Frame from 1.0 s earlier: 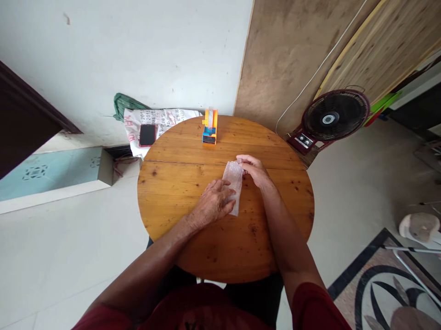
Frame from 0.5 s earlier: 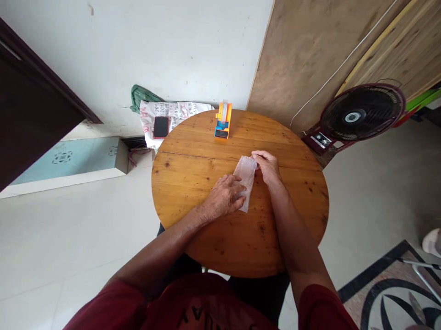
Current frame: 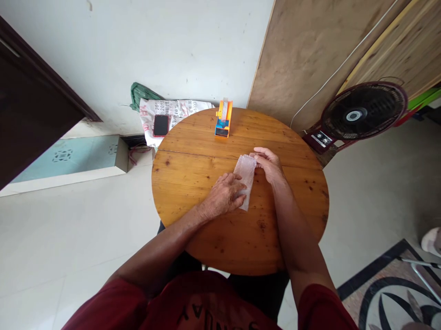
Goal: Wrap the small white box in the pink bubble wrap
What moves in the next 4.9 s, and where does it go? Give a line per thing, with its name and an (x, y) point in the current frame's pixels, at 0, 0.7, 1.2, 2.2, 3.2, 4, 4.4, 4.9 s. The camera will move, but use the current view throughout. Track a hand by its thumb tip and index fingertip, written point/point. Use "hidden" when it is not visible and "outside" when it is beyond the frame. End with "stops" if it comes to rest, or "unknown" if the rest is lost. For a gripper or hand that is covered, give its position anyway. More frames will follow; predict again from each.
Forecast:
right hand: (254, 156)/(254, 150) (248, 163)/(248, 158) (256, 160)/(254, 167) (257, 161)/(255, 158) (257, 161)/(254, 155) (257, 159)/(254, 157) (260, 157)/(256, 156) (259, 156)/(258, 153)

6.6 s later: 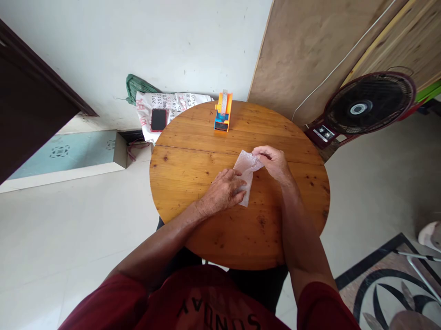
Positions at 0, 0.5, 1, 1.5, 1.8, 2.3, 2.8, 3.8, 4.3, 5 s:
right hand: (257, 156)/(253, 154) (258, 155)/(253, 153) (258, 155)/(254, 154) (259, 150)/(257, 152) (258, 154)/(256, 150) (258, 157)/(257, 154) (258, 158)/(254, 155) (259, 155)/(257, 156) (261, 153)/(258, 153) (257, 144)/(258, 146)

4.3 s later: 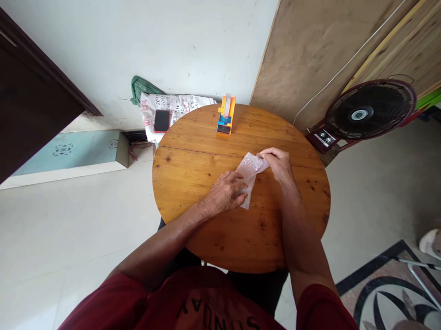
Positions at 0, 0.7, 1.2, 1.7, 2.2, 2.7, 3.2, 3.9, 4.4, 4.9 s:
pink bubble wrap with small white box inside: (249, 176) (248, 177) (249, 177) (248, 177) (246, 177) (247, 172) (246, 179) (244, 194) (244, 199) (242, 200)
left hand: (245, 194)/(247, 188) (245, 194)/(247, 189) (245, 195)/(247, 188) (245, 194)/(247, 188) (244, 194)/(247, 188) (243, 192)/(247, 185) (242, 189)/(235, 171) (239, 191)/(239, 183) (238, 196)/(240, 187) (236, 201)/(242, 185)
right hand: (262, 155)/(259, 155) (259, 146)/(260, 149) (266, 148)/(265, 147) (253, 169)/(255, 168) (245, 169)/(247, 169) (246, 169)/(247, 162) (248, 180)/(251, 174) (241, 197)/(245, 195) (242, 202)/(245, 200) (244, 202)/(244, 202)

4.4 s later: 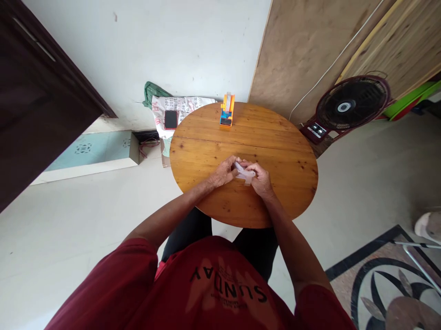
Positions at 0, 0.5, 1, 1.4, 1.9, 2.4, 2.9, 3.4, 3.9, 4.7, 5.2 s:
pink bubble wrap with small white box inside: (245, 172) (243, 173) (241, 175) (244, 174) (244, 167) (247, 164) (246, 165) (246, 165) (245, 162) stops
left hand: (240, 171)/(241, 165) (238, 176)/(243, 163) (239, 177)/(244, 165) (246, 173)/(247, 167) (250, 158)/(249, 162) (250, 163)/(250, 159) (250, 165)/(248, 161) (249, 166)/(249, 159) (248, 160)/(248, 156) stops
right hand: (243, 172)/(245, 173) (245, 173)/(245, 174) (247, 180)/(238, 175) (244, 181)/(241, 167) (246, 164)/(244, 159) (256, 156)/(254, 154) (255, 159)/(249, 157) (260, 157)/(257, 154) (247, 164)/(249, 156) (243, 168)/(248, 154) (246, 166)/(251, 151)

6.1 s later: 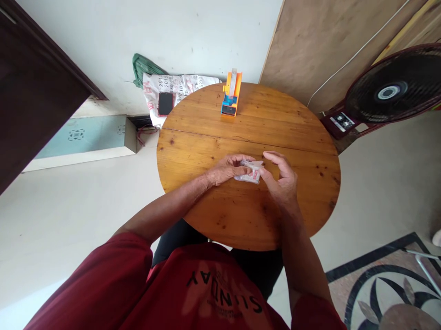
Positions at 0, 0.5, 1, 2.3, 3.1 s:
left hand: (253, 172)/(255, 162) (255, 173)/(257, 163) (254, 173)/(257, 163) (250, 164)/(254, 160) (248, 162)/(248, 158)
right hand: (262, 169)/(263, 155) (259, 169)/(256, 160) (261, 166)/(255, 168) (245, 182)/(256, 152) (246, 174)/(253, 156)

